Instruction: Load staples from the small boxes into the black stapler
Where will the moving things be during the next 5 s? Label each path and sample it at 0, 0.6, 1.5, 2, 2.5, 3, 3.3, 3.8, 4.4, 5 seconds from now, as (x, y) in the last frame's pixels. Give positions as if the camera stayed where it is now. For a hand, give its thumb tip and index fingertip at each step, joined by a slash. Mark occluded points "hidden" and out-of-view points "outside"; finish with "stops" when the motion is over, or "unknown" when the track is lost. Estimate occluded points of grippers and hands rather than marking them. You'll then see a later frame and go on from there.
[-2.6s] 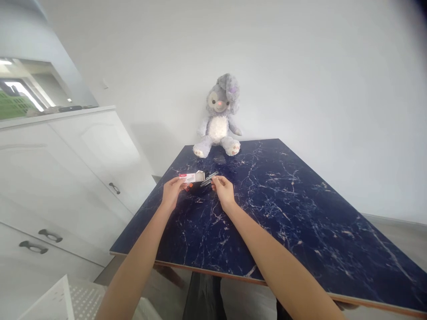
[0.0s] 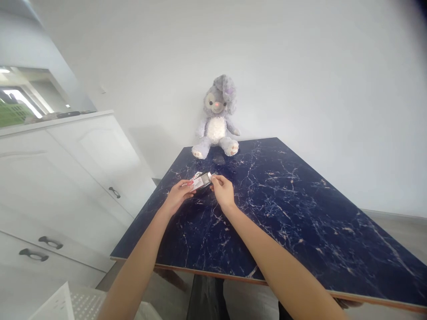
red and white staple box: (200, 181) (202, 185) (199, 184) (198, 185) (183, 182) hidden hidden hidden hidden hidden
left hand: (194, 186)/(192, 183) (196, 188)/(196, 185) (195, 187)/(194, 183) (196, 188)/(194, 184) (181, 182)/(180, 182) (192, 192)/(191, 182) (194, 192)/(190, 179) (196, 194)/(185, 177) (196, 194)/(186, 177) (198, 196)/(195, 180)
right hand: (213, 177)/(210, 178) (216, 179)/(212, 176) (207, 182)/(206, 181) (207, 182)/(205, 182) (217, 183)/(220, 172) (215, 184)/(216, 169) (215, 184)/(215, 170) (214, 184)/(215, 170) (211, 187)/(209, 170) (215, 183)/(216, 168)

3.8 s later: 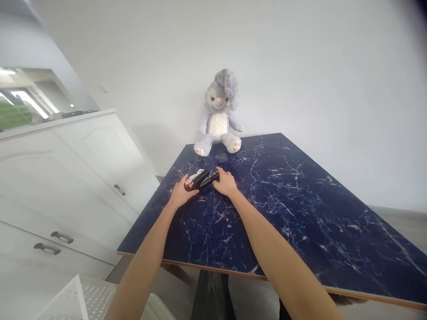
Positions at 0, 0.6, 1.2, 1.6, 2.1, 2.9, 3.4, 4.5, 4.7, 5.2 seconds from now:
black stapler with orange button: (202, 180) (199, 181) (205, 182) (206, 182) (206, 183) (206, 182) (212, 183) (241, 195) (247, 194) (250, 191)
left hand: (199, 190)/(187, 174) (198, 190)/(188, 174) (200, 193)/(197, 177) (194, 185)/(193, 177) (195, 186)/(196, 183) (185, 181)/(183, 181) (206, 184)/(212, 178) (227, 188)/(233, 181) (227, 191)/(230, 179) (223, 192)/(231, 183)
right hand: (216, 181)/(217, 167) (213, 184)/(211, 167) (218, 179)/(218, 165) (218, 179)/(217, 167) (217, 181)/(214, 169) (217, 182)/(214, 170) (221, 184)/(216, 173) (245, 204)/(245, 195) (252, 201)/(254, 195) (256, 197)/(260, 192)

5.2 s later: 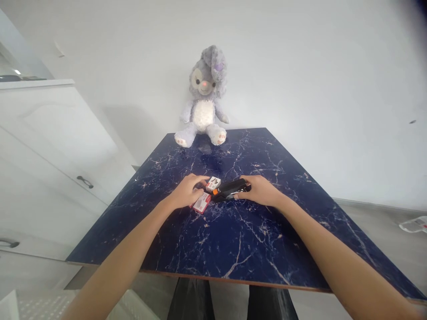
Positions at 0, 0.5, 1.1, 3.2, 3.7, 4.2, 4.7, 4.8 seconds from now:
black stapler with orange button: (229, 189) (226, 189) (225, 186) (221, 188) (219, 193) stops
red and white staple box: (202, 203) (202, 203) (202, 203) (193, 190) (197, 185) (207, 193) (212, 187) (212, 185)
left hand: (202, 188)/(211, 178) (202, 182)/(205, 175) (206, 185)/(207, 184) (199, 197)/(202, 180) (206, 192)/(202, 172) (220, 195)/(208, 178) (209, 180)/(210, 179) (207, 179)/(209, 178)
right hand: (236, 194)/(240, 188) (236, 193)/(238, 188) (234, 192)/(236, 188) (246, 184)/(240, 183) (255, 167)/(249, 170) (219, 199)/(213, 184) (223, 194)/(220, 176) (224, 193)/(222, 175)

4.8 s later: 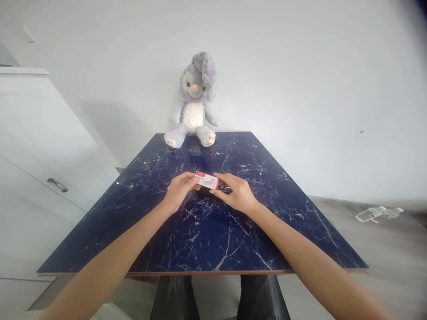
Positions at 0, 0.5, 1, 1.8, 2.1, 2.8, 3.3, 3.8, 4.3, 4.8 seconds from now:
red and white staple box: (207, 180) (202, 178) (201, 179) (203, 180) (204, 180) (203, 176) (206, 176) (209, 181) (208, 181) (216, 185)
left hand: (198, 179)/(200, 179) (194, 175)/(193, 181) (193, 177)/(191, 183) (197, 179)/(196, 183) (196, 178)/(194, 184) (192, 175)/(188, 182) (195, 177)/(192, 183) (205, 187)/(200, 175) (205, 188)/(205, 179) (207, 192)/(208, 182)
right hand: (214, 192)/(212, 175) (217, 189)/(214, 174) (218, 188)/(212, 180) (218, 186)/(214, 185) (221, 184)/(217, 185) (232, 173)/(231, 173) (226, 175)/(224, 173) (221, 179)/(224, 178) (221, 180)/(223, 179) (220, 182)/(220, 182)

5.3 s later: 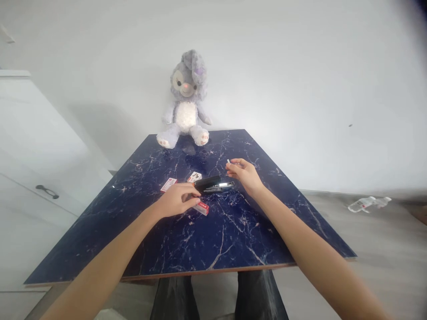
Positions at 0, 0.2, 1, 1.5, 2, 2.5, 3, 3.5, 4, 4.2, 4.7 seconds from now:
black stapler with orange button: (212, 185) (212, 185) (204, 184) (201, 184) (202, 184) (202, 185) (201, 185) (203, 184) (203, 183) (204, 184) (214, 185)
silver strip of staples: (229, 162) (230, 163) (222, 182) (219, 185) (216, 185) (219, 185) (219, 185) hidden hidden hidden hidden
left hand: (198, 198)/(200, 197) (194, 188)/(195, 185) (188, 186)/(193, 178) (191, 188)/(193, 182) (191, 188)/(194, 181) (189, 192)/(192, 179) (188, 193)/(190, 182) (191, 192)/(193, 179) (192, 191)/(194, 178) (194, 192)/(195, 178) (208, 208)/(209, 183)
right hand: (227, 164)/(230, 164) (228, 163)/(228, 165) (221, 185)/(219, 183) (218, 188)/(217, 186) (218, 188)/(217, 187) (231, 181)/(227, 178) (225, 185)/(223, 185) (222, 184)/(222, 185) (222, 184)/(223, 185) (222, 182)/(223, 183) (224, 170)/(221, 175)

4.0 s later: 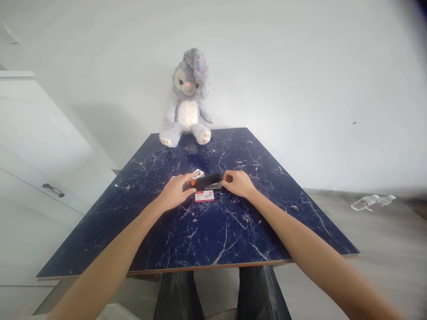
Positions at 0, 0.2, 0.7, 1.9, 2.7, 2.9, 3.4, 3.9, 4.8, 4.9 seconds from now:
black stapler with orange button: (207, 181) (208, 181) (217, 183) (216, 190) stops
red and white staple box: (172, 184) (172, 184) (172, 184) (172, 184) (172, 184) (172, 184) (172, 184) (174, 184) (205, 193) (203, 193)
red and white staple box: (204, 196) (204, 196) (208, 204) (206, 208) stops
red and white staple box: hidden hidden (174, 194) hidden (203, 195) (205, 195) (204, 197) (202, 203) stops
left hand: (195, 189)/(197, 176) (197, 190)/(198, 176) (211, 206)/(212, 181) (189, 195)/(195, 190) (207, 209)/(208, 177) (205, 208)/(208, 176) (207, 211)/(211, 180) (174, 179)/(182, 175) (209, 202)/(205, 192) (209, 204)/(205, 194)
right hand: (225, 182)/(225, 183) (224, 180)/(225, 181) (227, 168)/(223, 173) (213, 185)/(211, 174) stops

